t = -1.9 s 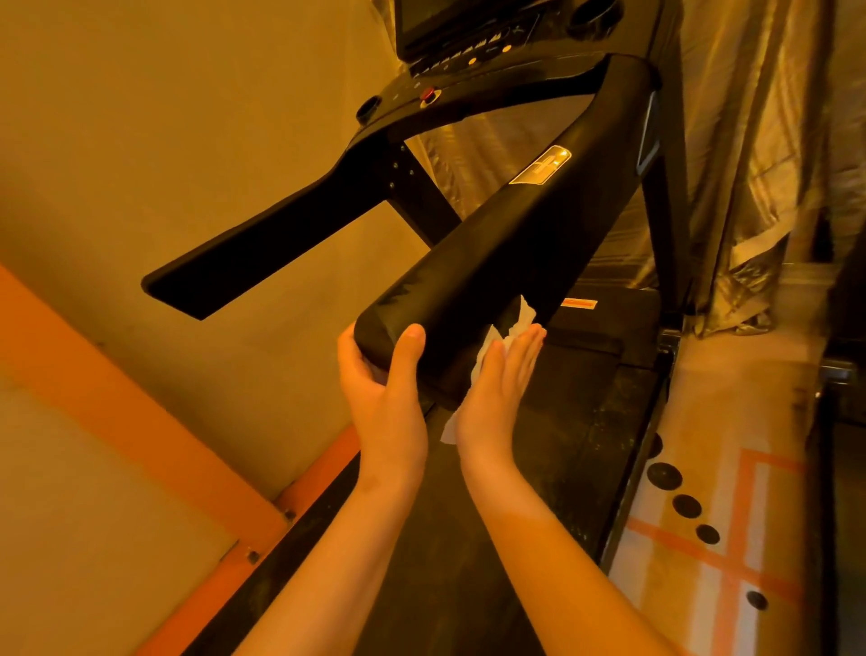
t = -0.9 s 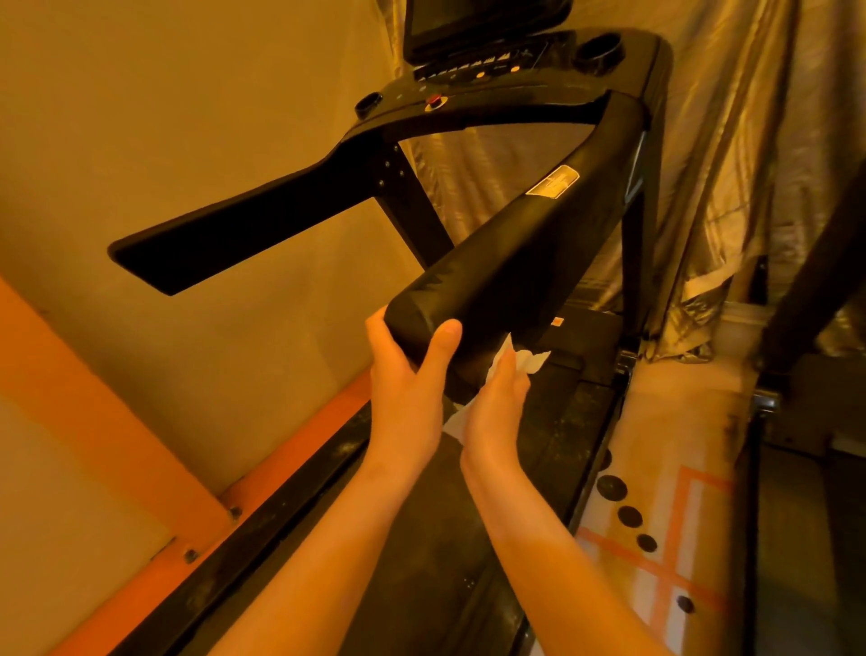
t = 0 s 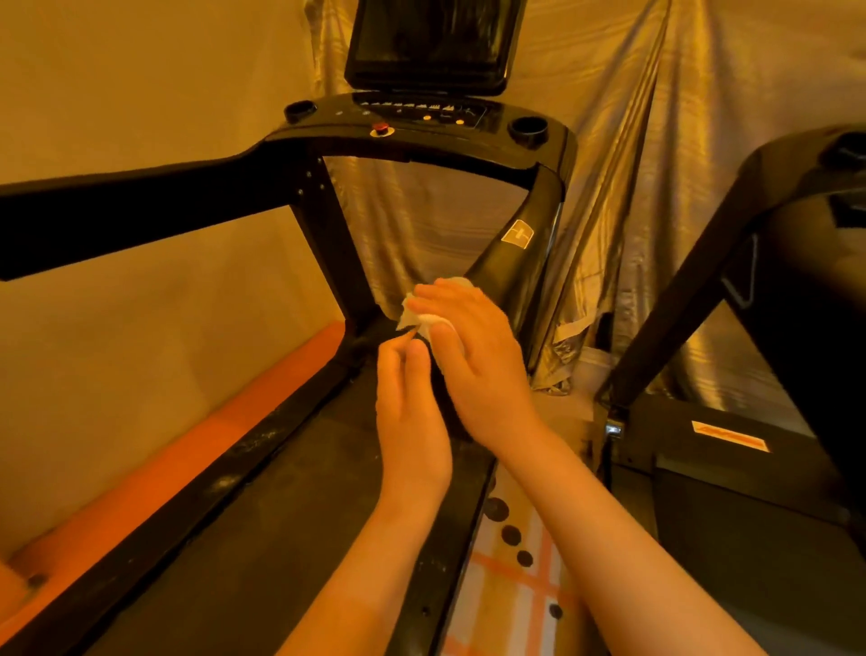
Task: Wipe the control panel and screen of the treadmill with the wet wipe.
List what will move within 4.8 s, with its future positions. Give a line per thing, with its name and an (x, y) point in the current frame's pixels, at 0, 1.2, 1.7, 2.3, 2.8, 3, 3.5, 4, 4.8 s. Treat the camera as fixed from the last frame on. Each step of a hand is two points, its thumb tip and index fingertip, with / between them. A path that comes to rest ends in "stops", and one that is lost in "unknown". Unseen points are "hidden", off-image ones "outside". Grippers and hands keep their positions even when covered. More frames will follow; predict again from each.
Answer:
white wet wipe: (425, 317) (437, 346) (453, 380) (438, 366) (452, 396) (459, 417) (461, 445) (440, 473) (485, 262)
left hand: (418, 336)/(440, 340) (451, 322)/(453, 305) (443, 340)/(429, 366) (433, 311)/(414, 349) (442, 370)/(419, 399) (447, 390)/(428, 415) (451, 420)/(432, 446) (430, 445)/(409, 482) (474, 218)/(476, 213)
right hand: (442, 309)/(410, 295) (465, 338)/(449, 313) (464, 373)/(463, 353) (449, 351)/(451, 343) (460, 393)/(484, 407) (464, 408)/(493, 420) (464, 437)/(485, 443) (452, 471)/(463, 475) (497, 246)/(516, 232)

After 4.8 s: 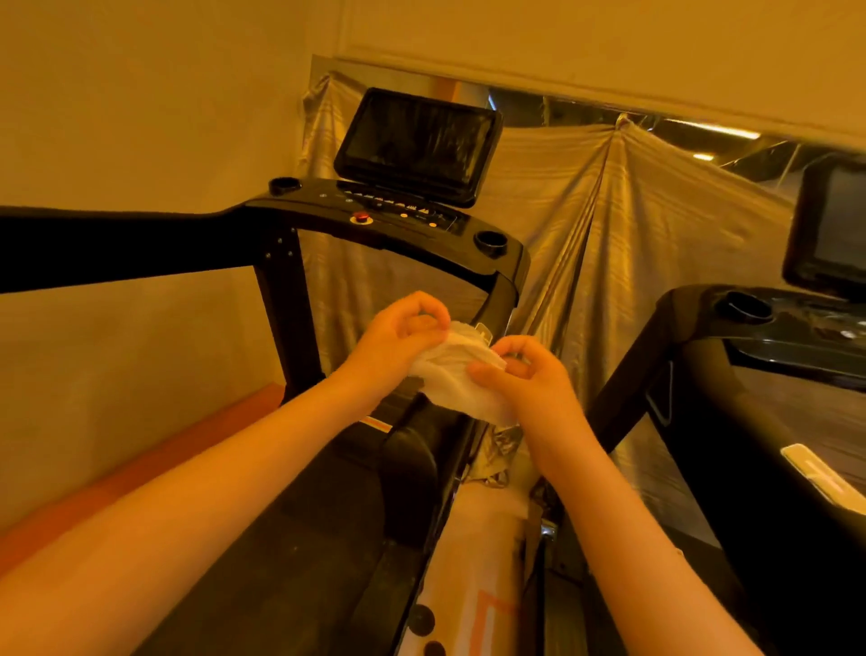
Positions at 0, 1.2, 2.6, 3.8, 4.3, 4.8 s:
white wet wipe: (455, 373) (451, 304) (481, 312) stops
left hand: (448, 331)/(451, 329) (433, 297)/(437, 286) (481, 308)/(483, 301) (501, 300)/(509, 306) unknown
right hand: (467, 360)/(485, 351) (474, 294)/(475, 287) (483, 299)/(484, 292) (489, 313)/(484, 305) unknown

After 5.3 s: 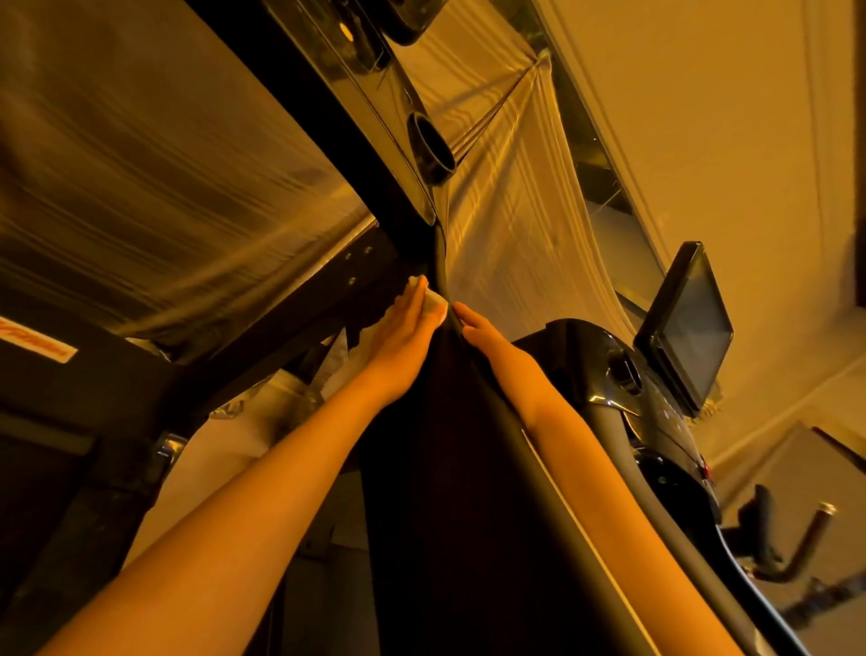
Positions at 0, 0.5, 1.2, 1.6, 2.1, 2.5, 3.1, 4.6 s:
white wet wipe: (384, 333) (368, 330) (360, 405) (374, 393) (384, 389) (412, 386) (420, 362) (404, 423)
left hand: (435, 301)/(421, 273) (420, 300)/(406, 279) (403, 393)/(382, 361) (444, 359)/(417, 320) (440, 359)/(422, 320) (497, 365)/(443, 309) (505, 350)/(439, 301) (471, 389)/(435, 346)

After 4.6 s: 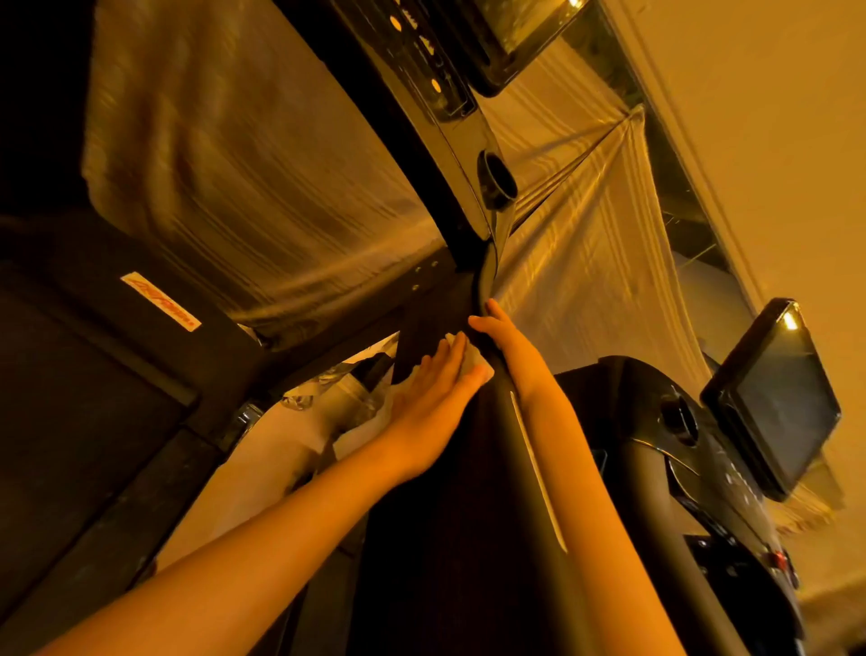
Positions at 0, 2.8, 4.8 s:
white wet wipe: (422, 384) (384, 429) hidden
left hand: (480, 362)/(460, 329) (425, 409)/(425, 374) unknown
right hand: (466, 322)/(482, 300) (490, 396)/(499, 356) unknown

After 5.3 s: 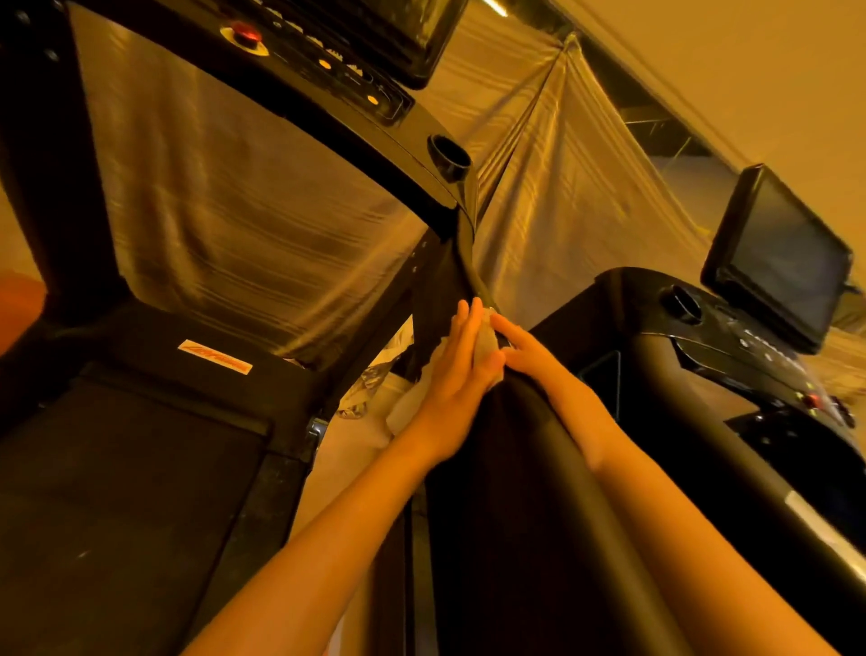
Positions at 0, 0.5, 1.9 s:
white wet wipe: (444, 368) (430, 413) (431, 497)
left hand: (503, 348)/(482, 296) (476, 389)/(447, 357) (520, 445)/(481, 380)

